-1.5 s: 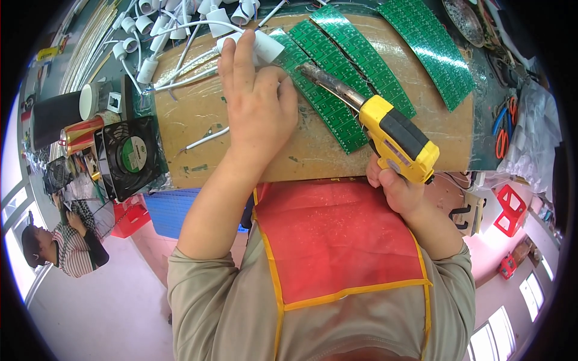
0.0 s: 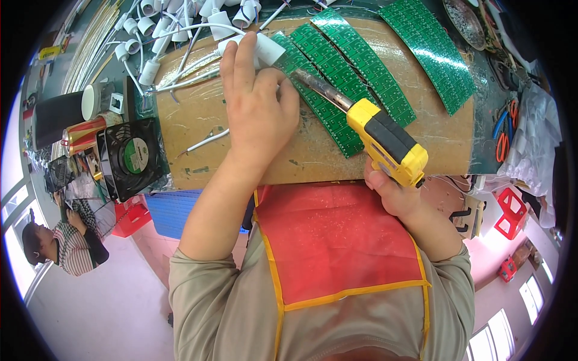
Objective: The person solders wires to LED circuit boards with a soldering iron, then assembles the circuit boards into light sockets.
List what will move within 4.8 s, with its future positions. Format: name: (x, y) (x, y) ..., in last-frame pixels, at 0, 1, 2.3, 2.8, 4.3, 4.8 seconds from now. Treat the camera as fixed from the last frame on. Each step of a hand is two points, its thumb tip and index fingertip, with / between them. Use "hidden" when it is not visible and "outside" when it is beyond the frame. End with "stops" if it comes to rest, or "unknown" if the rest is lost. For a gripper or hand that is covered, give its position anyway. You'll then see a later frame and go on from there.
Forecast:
yellow soldering gun: (377, 137) (391, 138) (395, 134) (399, 135) (396, 134) (392, 135)
white light socket with cable: (224, 134) (224, 133) (264, 77) (218, 98) stops
white light socket with cable: (149, 72) (149, 72) (149, 72) (144, 74) (206, 154) (268, 98)
left hand: (282, 81)/(280, 77) (282, 79)/(278, 76) (275, 83)/(279, 52) (202, 56)/(183, 41) (284, 115)/(285, 99) (279, 112)/(282, 100)
right hand: (364, 179)/(366, 151) (377, 182)/(373, 141) (377, 177)/(372, 130) (387, 176)/(376, 128) (378, 178)/(373, 130) (376, 179)/(372, 134)

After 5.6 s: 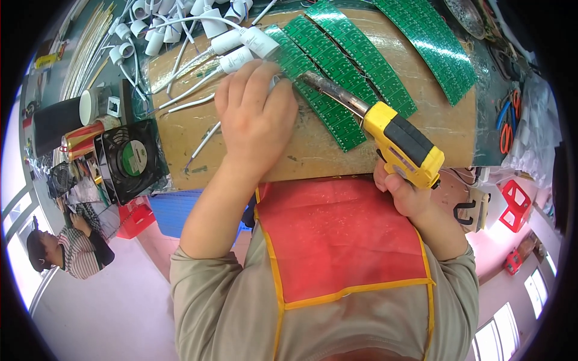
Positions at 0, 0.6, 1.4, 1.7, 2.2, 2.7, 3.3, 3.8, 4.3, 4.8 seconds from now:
yellow soldering gun: (394, 138) (391, 137) (397, 145) (397, 145) (393, 143) (399, 141) (400, 137) (408, 135) (402, 132) (403, 135)
white light socket with cable: (217, 127) (217, 126) (218, 125) (217, 125) (219, 125) (219, 124) (219, 124) (266, 94) stops
pair of white light sockets with cables: (121, 53) (121, 53) (121, 53) (121, 53) (121, 53) (121, 53) (121, 53) (121, 53) (122, 54) (114, 37)
right hand: (382, 182)/(379, 145) (381, 179)/(377, 148) (385, 190)/(380, 145) (382, 188)/(378, 146) (381, 185)/(377, 148) (384, 181)/(380, 164) (386, 178)/(381, 133) (397, 177)/(384, 132) (390, 170)/(383, 140) (390, 176)/(380, 133)

